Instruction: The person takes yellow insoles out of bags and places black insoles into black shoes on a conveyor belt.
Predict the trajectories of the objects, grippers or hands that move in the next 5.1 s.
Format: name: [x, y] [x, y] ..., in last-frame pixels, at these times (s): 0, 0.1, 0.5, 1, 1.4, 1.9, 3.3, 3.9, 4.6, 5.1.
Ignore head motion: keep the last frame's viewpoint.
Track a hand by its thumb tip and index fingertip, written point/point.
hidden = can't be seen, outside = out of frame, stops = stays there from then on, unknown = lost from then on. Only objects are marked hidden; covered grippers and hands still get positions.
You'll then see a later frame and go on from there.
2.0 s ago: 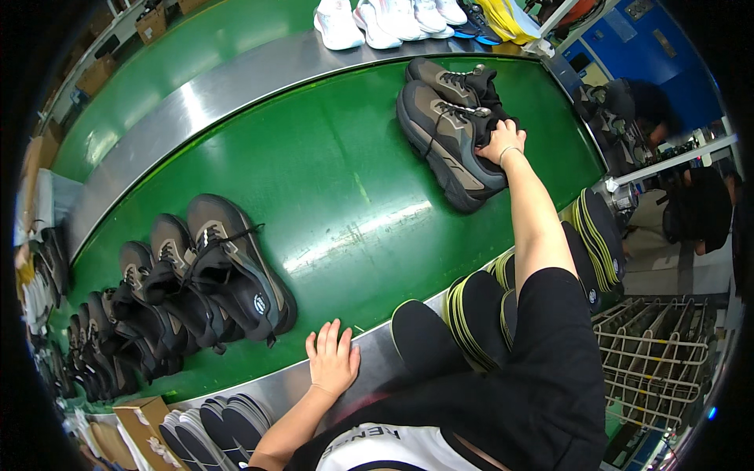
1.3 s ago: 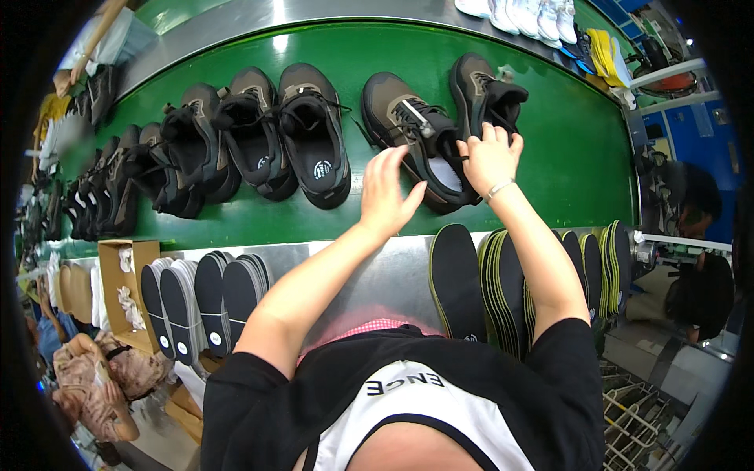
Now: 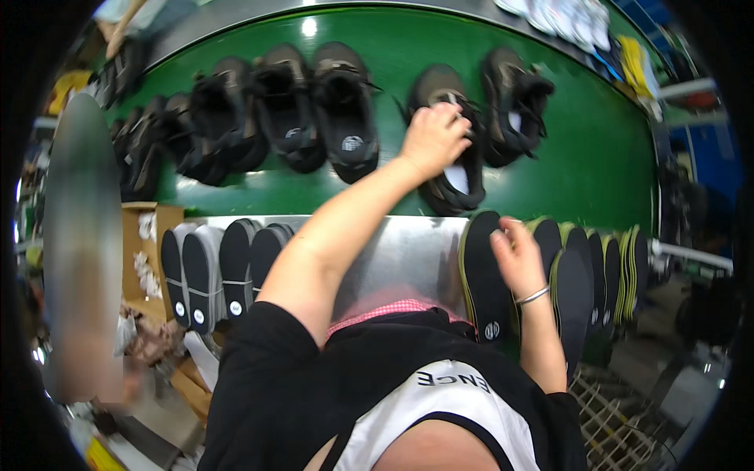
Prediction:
black and brown shoe: [445, 141] [450, 144] [449, 146] [447, 145] [443, 149] [436, 146] [419, 145] [413, 141] [411, 150] [400, 138]
black insole with yellow underside: [484, 274] [484, 274] [482, 269] [480, 269] [482, 268] [483, 181] [444, 175] hidden hidden hidden
left hand: [467, 143]/[468, 125] [471, 135]/[469, 121] [464, 102]/[453, 96] [462, 100]/[453, 99] [458, 98]/[450, 95] [452, 98]/[441, 97] [431, 92]/[424, 98] [421, 95]/[412, 97] [417, 95]/[410, 100] [423, 126]/[396, 102]
right hand: [494, 237]/[503, 220] [476, 281]/[497, 261] [464, 292]/[486, 280] [464, 297]/[487, 284] [469, 297]/[494, 279] [472, 184]/[479, 183] [437, 164]/[450, 160] [420, 162]/[425, 162] [429, 174]/[433, 172] [421, 202]/[413, 183]

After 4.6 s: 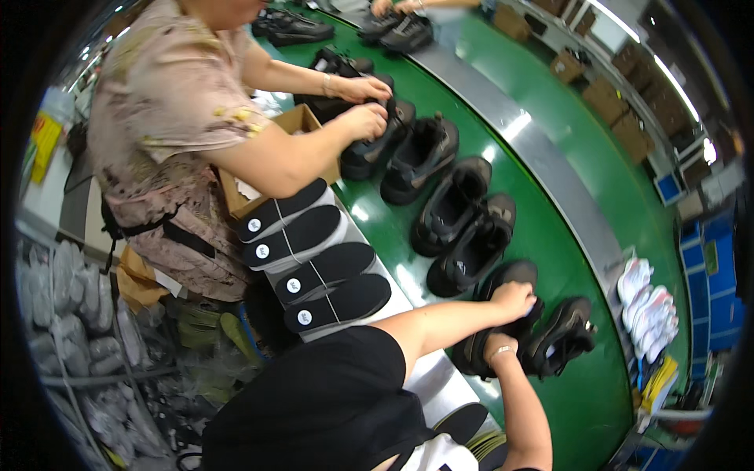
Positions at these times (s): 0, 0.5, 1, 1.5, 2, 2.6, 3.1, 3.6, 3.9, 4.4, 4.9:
black and brown shoe: [495, 324] [501, 310] [501, 309] [495, 305] [498, 303] [496, 302] [494, 298] [491, 290] [495, 291] [489, 298] [491, 282]
left hand: [535, 299]/[526, 297] [522, 321]/[524, 293] [422, 357]/[433, 339] [421, 357]/[432, 339] [424, 356]/[435, 338] [425, 357]/[435, 340] [426, 357]/[436, 339] [424, 354]/[435, 336] [429, 354]/[439, 335] [432, 357]/[441, 330] [480, 335]/[485, 332]
right hand: [487, 346]/[488, 347] [467, 357]/[471, 341] [467, 352]/[483, 347] [465, 349]/[482, 343] [466, 346]/[481, 340] [465, 342]/[480, 336] [464, 338]/[478, 333] [461, 334]/[475, 327] [464, 331]/[479, 325] [477, 319]/[484, 319] outside

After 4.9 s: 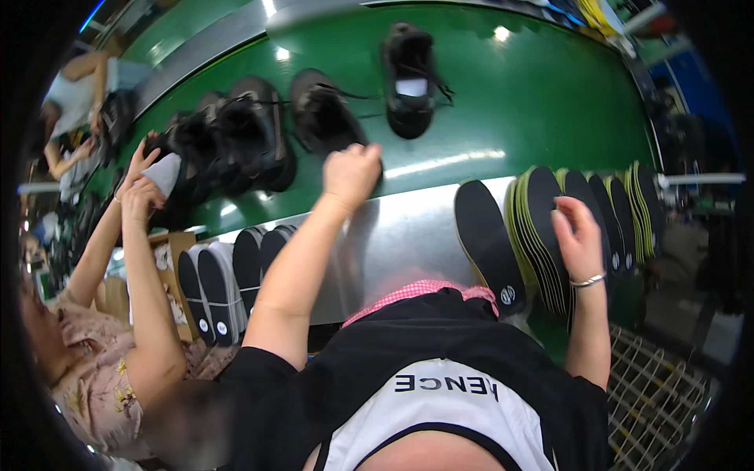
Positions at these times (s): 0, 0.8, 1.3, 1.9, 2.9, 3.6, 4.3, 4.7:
black and brown shoe: [330, 124] [276, 123] stops
black and brown shoe: [409, 80] [392, 92] [386, 96] [382, 102] [366, 122] [356, 126] [362, 130] [364, 134]
black insole with yellow underside: hidden [582, 245] [545, 170] [476, 127] [407, 139] hidden hidden hidden
left hand: [372, 158]/[371, 152] [427, 144]/[421, 126] [419, 97]/[425, 90] [387, 73]/[388, 59] [361, 102]/[365, 98] [352, 103]/[352, 100] stops
right hand: [557, 215]/[559, 201] [579, 269]/[601, 257] [560, 181]/[542, 182] [468, 126]/[463, 121] [408, 159]/[409, 135] [385, 150]/[387, 145] [387, 153]/[390, 153] [405, 158]/[408, 156]

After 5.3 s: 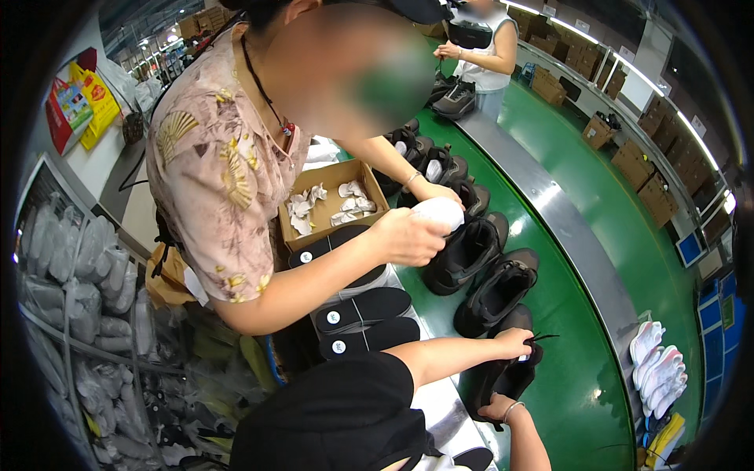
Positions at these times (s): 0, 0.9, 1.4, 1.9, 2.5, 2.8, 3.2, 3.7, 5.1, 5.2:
black and brown shoe: [504, 365] [534, 318] [514, 311] stops
black-framed glasses: hidden hidden hidden hidden outside [476, 456] [459, 445] [429, 457] [386, 431] [396, 419]
left hand: [530, 352]/[530, 341] [548, 341]/[554, 311] [430, 411]/[445, 397] outside [458, 456]/[486, 450] [467, 437]/[470, 434] [459, 430]/[462, 430] [407, 458]/[434, 433] [376, 435]/[380, 421] [385, 424]/[390, 412]
right hand: [478, 413]/[491, 404] [503, 349]/[514, 334] [457, 429]/[468, 417] unknown

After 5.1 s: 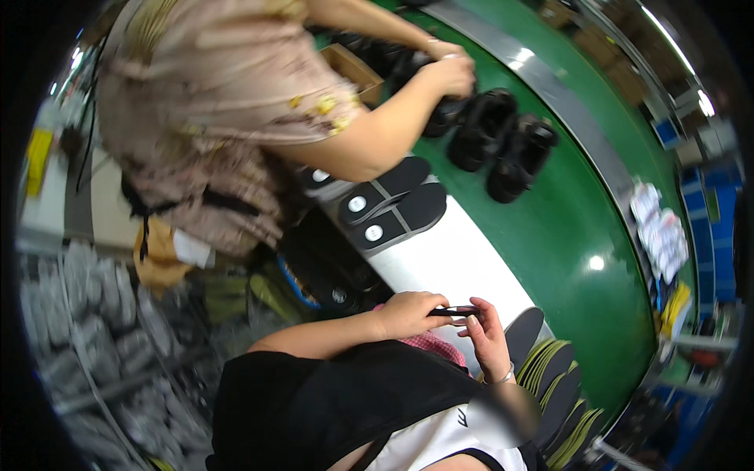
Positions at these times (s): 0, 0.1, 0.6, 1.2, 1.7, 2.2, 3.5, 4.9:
black-framed glasses: [455, 312] [459, 296] [485, 293] [490, 313] [473, 277] [480, 237] [488, 316] hidden
left hand: [447, 319]/[443, 304] [451, 304]/[449, 290] [479, 294]/[474, 287] [484, 317]/[478, 315] [463, 289]/[460, 290] [458, 244]/[461, 236] [483, 322]/[496, 316] [410, 352]/[419, 335]
right hand: [469, 320]/[469, 303] [486, 333]/[488, 317] [491, 378]/[490, 369] [524, 424]/[547, 429] [522, 426]/[546, 423] [498, 425]/[516, 416] outside outside

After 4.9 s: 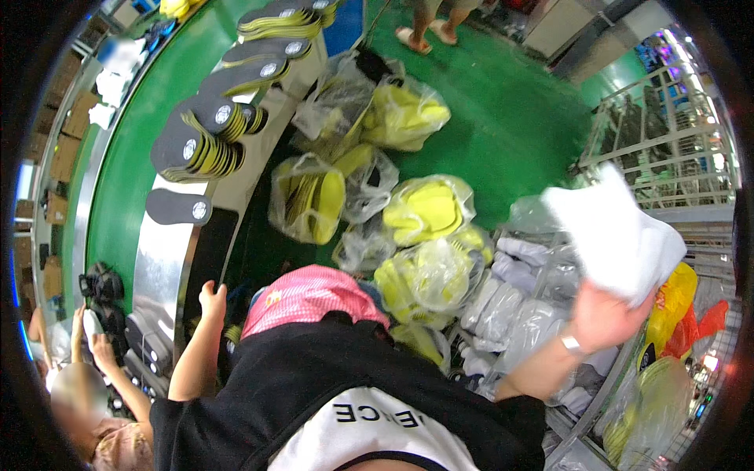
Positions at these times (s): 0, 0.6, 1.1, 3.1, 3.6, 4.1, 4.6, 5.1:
left hand: [222, 286]/[212, 281] [231, 303]/[227, 301] [242, 285]/[242, 287] unknown
right hand: [652, 303]/[655, 261] [399, 464]/[366, 440] [671, 340]/[682, 316] unknown

